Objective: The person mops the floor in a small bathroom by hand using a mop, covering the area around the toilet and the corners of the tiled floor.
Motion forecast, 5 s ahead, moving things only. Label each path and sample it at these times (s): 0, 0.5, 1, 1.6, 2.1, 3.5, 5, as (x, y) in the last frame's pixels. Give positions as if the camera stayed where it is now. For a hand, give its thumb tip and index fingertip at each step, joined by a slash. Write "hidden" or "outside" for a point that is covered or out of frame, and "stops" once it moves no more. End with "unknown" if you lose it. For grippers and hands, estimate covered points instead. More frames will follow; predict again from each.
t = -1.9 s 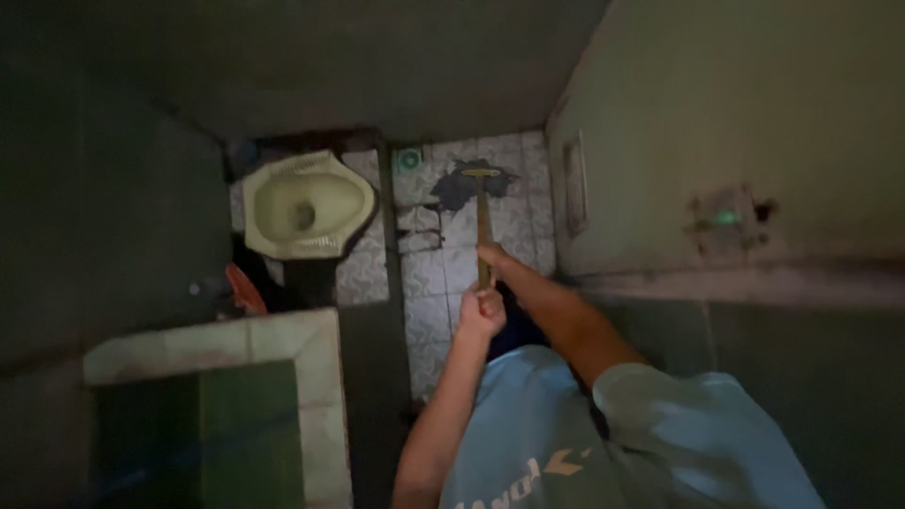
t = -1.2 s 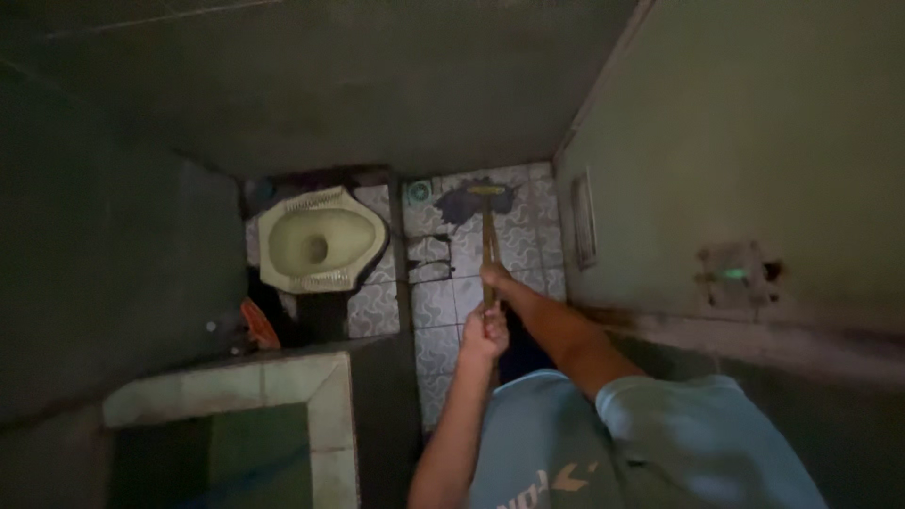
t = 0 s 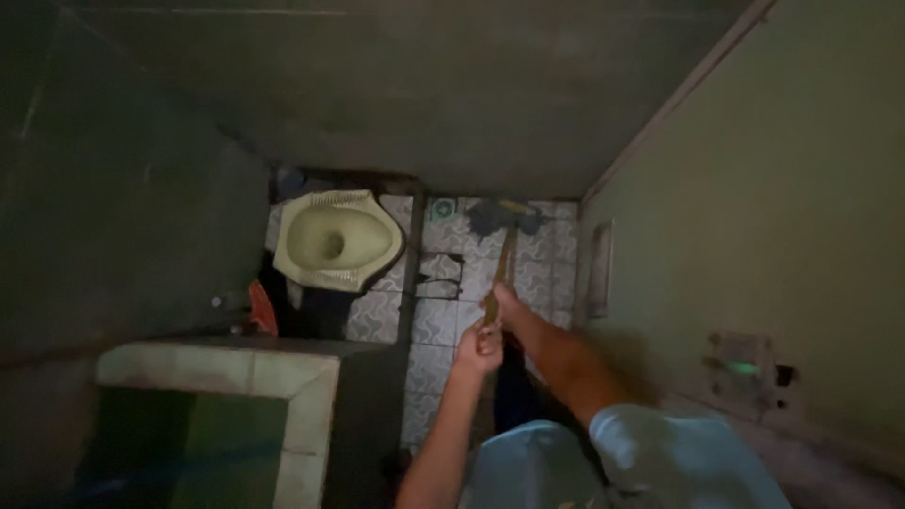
mop with wooden handle and dark cloth head: (509, 243) (517, 271) (533, 303) (548, 243) (542, 289) (535, 300) (538, 299)
left hand: (485, 317)/(491, 319) (485, 346)/(487, 353) (503, 355)/(508, 360) (516, 328)/(523, 337) (511, 348)/(514, 354) (510, 357)/(508, 364) (500, 364)/(502, 364)
right hand: (488, 278)/(481, 288) (493, 298)/(491, 309) (508, 314)/(511, 327) (523, 291)/(521, 295) (514, 308)/(516, 321) (515, 314)/(514, 328) (511, 312)/(508, 330)

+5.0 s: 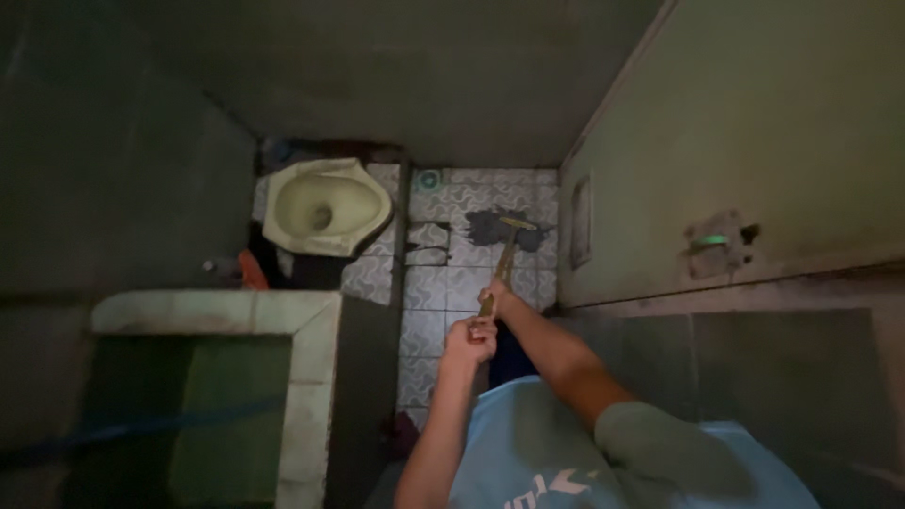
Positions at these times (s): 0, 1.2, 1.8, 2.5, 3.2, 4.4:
mop with wooden handle and dark cloth head: (509, 250) (502, 242) (503, 220) (502, 240) (505, 221) (492, 291)
left hand: (480, 315)/(481, 314) (478, 314)/(483, 311) (482, 295)/(486, 297) (480, 306)/(485, 305) (483, 278)/(485, 282) (479, 320)/(476, 319)
right hand: (486, 267)/(484, 283) (484, 268)/(480, 277) (483, 249)/(482, 257) (485, 258)/(481, 268) (482, 242)/(485, 248) (470, 295)/(477, 302)

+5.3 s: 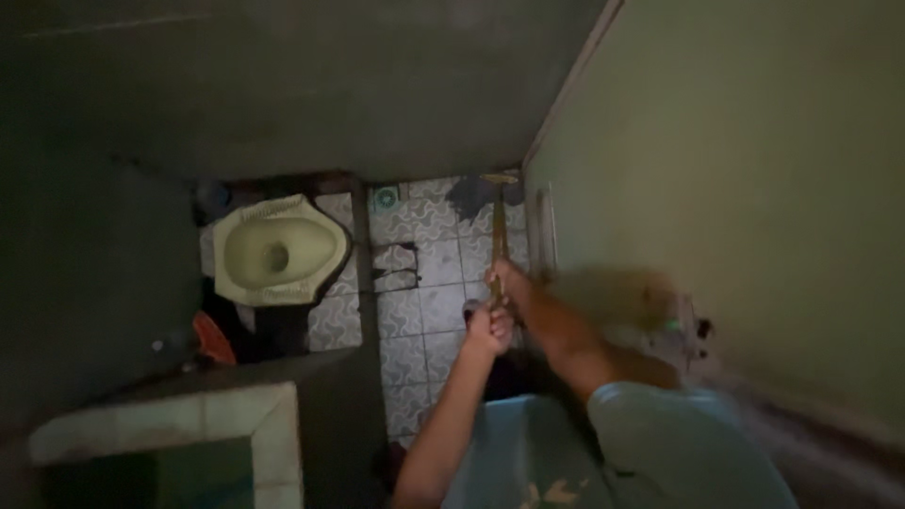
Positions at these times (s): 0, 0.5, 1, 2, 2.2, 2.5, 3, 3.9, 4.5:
mop with wooden handle and dark cloth head: (499, 219) (489, 248) (481, 316) (479, 226) (483, 252) (483, 296) (486, 274) (485, 248) (484, 282)
left hand: (495, 292)/(500, 299) (485, 310)/(488, 317) (465, 351)/(460, 353) (469, 311)/(477, 315) (471, 319)/(473, 323) (471, 343)/(475, 345) (471, 330)/(471, 330) (467, 315)/(475, 316) (456, 325)/(457, 317)
right hand: (487, 260)/(490, 265) (480, 281)/(484, 288) (458, 322)/(463, 332) (465, 271)/(465, 277) (466, 285)/(465, 293) (462, 311)/(465, 321) (468, 292)/(468, 304) (466, 275)/(466, 287) (455, 291)/(455, 304)

